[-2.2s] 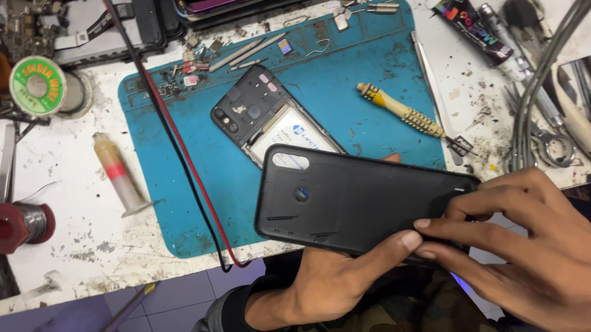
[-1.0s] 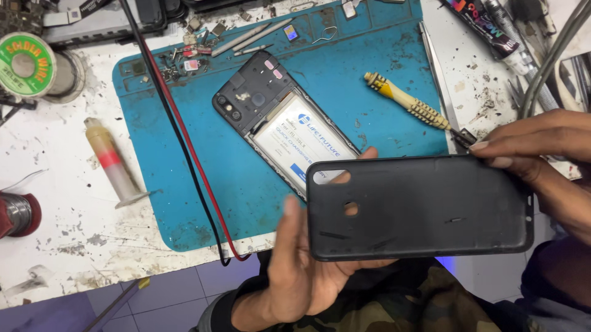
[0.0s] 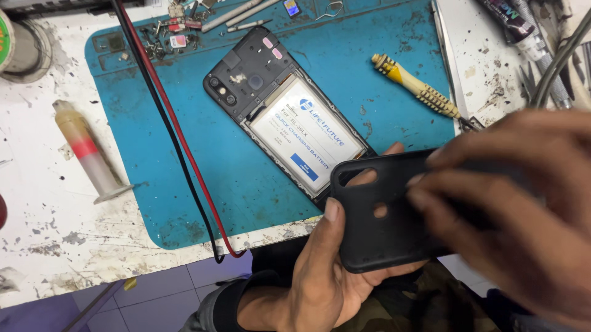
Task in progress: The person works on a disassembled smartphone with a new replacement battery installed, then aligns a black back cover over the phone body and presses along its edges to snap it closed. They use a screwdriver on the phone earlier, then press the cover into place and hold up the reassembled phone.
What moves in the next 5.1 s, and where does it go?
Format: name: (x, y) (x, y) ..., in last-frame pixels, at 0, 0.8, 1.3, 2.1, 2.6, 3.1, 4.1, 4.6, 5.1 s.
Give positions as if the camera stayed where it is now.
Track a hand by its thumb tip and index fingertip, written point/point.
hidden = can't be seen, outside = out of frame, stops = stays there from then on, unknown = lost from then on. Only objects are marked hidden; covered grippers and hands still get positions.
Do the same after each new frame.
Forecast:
black phone back cover: (429, 210) (443, 227) (440, 227) (432, 215) (426, 210) (436, 221) (439, 227) (432, 232) (440, 234)
long black volume button strip: hidden (438, 252) (433, 250) (424, 250) (436, 211) (445, 180) (444, 172) (443, 168) (424, 175)
left hand: (328, 201)/(381, 163) (355, 209)/(415, 185) (405, 264)/(382, 224) (333, 199)/(393, 171) (335, 200)/(393, 165) (328, 209)/(381, 175) (331, 218)/(383, 183) (330, 220)/(378, 186) (338, 222)/(383, 187)
right hand: (408, 199)/(405, 172) (430, 177)/(426, 153) (425, 177)/(421, 154) (452, 232)/(442, 207) (447, 258)/(436, 225) (461, 199)/(467, 191) (447, 189)/(444, 164) (469, 199)/(464, 162) (445, 209)/(441, 167)

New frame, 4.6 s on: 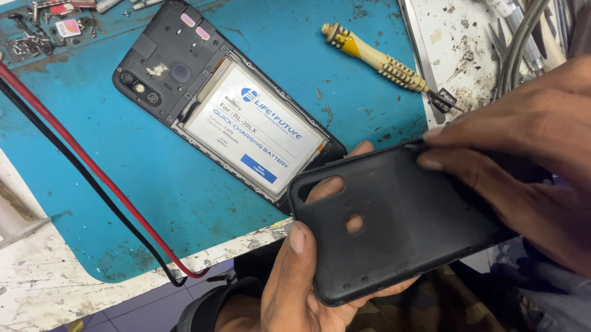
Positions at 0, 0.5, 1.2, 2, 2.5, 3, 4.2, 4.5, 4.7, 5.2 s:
black phone back cover: (408, 219) (416, 223) (405, 214) (412, 214) (408, 211) (410, 202) (404, 206) (402, 203) (402, 203) (405, 211)
long black volume button strip: (415, 146) (394, 157) hidden hidden hidden hidden hidden hidden hidden hidden
short black power button piece: hidden hidden hidden (473, 205) (468, 198) (465, 193) (463, 194) stops
left hand: (295, 222)/(346, 175) (302, 225)/(352, 175) (294, 221)/(345, 174) (279, 216)/(339, 177) (284, 216)/(338, 175) (302, 219)/(353, 167) (293, 218)/(339, 173) (293, 216)/(336, 167) (293, 212)/(338, 167) (288, 214)/(338, 165)
right hand: (444, 177)/(437, 136) (419, 192)/(412, 147) (442, 157)/(426, 127) (462, 151)/(456, 146) (434, 150)/(430, 128) (432, 143)/(433, 139) (424, 155)/(418, 134) (420, 154)/(411, 132) (418, 151)/(409, 129) (426, 170)/(405, 135)

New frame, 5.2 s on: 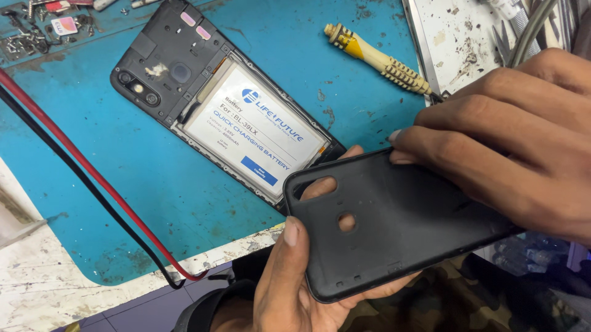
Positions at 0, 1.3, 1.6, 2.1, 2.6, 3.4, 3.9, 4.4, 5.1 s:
black phone back cover: (404, 217) (400, 217) (397, 220) (425, 239) (434, 244) (428, 238) (436, 242) stops
left hand: (286, 219)/(337, 169) (284, 223)/(332, 180) (277, 222)/(333, 173) (274, 228)/(337, 183) (268, 229)/(337, 185) (265, 237)/(334, 183) (288, 240)/(347, 184) (296, 243)/(350, 185) (294, 242)/(347, 181)
right hand: (426, 174)/(406, 139) (409, 164)/(405, 142) (413, 166)/(407, 143) (413, 172)/(412, 154) (425, 171)/(423, 155) (413, 167)/(407, 152) (405, 184)/(399, 153) (402, 183)/(401, 150) (443, 130)/(428, 112)

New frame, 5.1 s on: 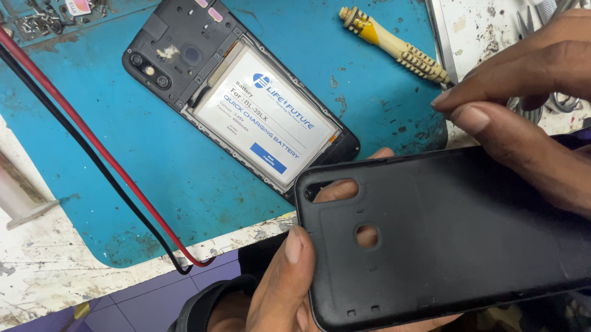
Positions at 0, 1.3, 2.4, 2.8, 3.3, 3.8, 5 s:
black phone back cover: (448, 235) (438, 224) (412, 232) (421, 240) (425, 234) (418, 228) (380, 202)
left hand: (301, 231)/(357, 171) (291, 228)/(348, 184) (293, 289)/(257, 120) (274, 323)/(268, 162) (271, 304)/(272, 168) (259, 317)/(257, 161) (263, 239)/(232, 156)
right hand: (460, 121)/(444, 102) (475, 106)/(456, 95) (461, 140)/(448, 133) (484, 150)/(462, 138) (483, 143)/(465, 133) (463, 135)/(448, 128) (409, 148)/(391, 127)

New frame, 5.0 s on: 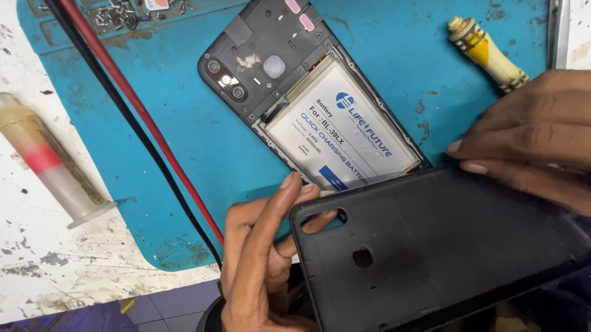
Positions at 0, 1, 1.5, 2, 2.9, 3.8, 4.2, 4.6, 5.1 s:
black phone back cover: (448, 249) (501, 194) (485, 221) (427, 208) (417, 216) (429, 230) (429, 230) (424, 236) (425, 226)
opened smartphone with white battery: (314, 106) (324, 97) (278, 122) (183, 130) stops
long black volume button strip: hidden hidden hidden hidden (349, 167) (371, 166) (370, 168) (358, 168) (361, 169)
left hand: (344, 300)/(287, 175) (387, 250)/(412, 163) (357, 239)/(370, 168) (381, 291)/(350, 234) (360, 258)/(361, 249) (356, 263)/(367, 258) (351, 267)/(364, 262) (361, 264)/(364, 263) (369, 262)/(371, 262)
right hand: (473, 181)/(457, 157) (559, 216)/(583, 177) (559, 233)/(579, 204) (500, 215)/(504, 184) (492, 175)/(475, 148) (472, 189)/(446, 166) (508, 176)/(490, 159) (457, 187)/(440, 163) (433, 166)/(425, 142)

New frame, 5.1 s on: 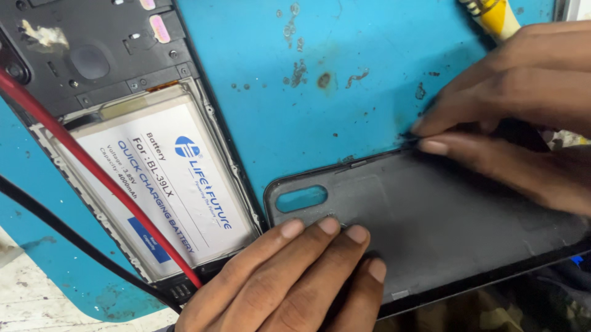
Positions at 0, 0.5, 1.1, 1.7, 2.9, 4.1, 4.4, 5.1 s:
black phone back cover: (429, 226) (429, 227) (430, 233) (429, 239) (437, 244) (442, 254) (437, 258) (439, 251)
long black volume button strip: (352, 166) (354, 165) (353, 167) (354, 175) (354, 179) hidden hidden hidden
left hand: (372, 273)/(375, 273) (376, 275)/(373, 276) (380, 272)/(378, 277) (390, 279)/(385, 290) (393, 290)/(386, 301) (402, 294)/(399, 294) (427, 297)/(416, 293) (420, 292)/(413, 287)
right hand: (428, 156)/(419, 131) (417, 168)/(410, 139) (404, 160)/(406, 136) (410, 159)/(406, 142) (417, 169)/(410, 140) (393, 200)/(381, 173) (376, 212)/(369, 186) (412, 193)/(389, 173)

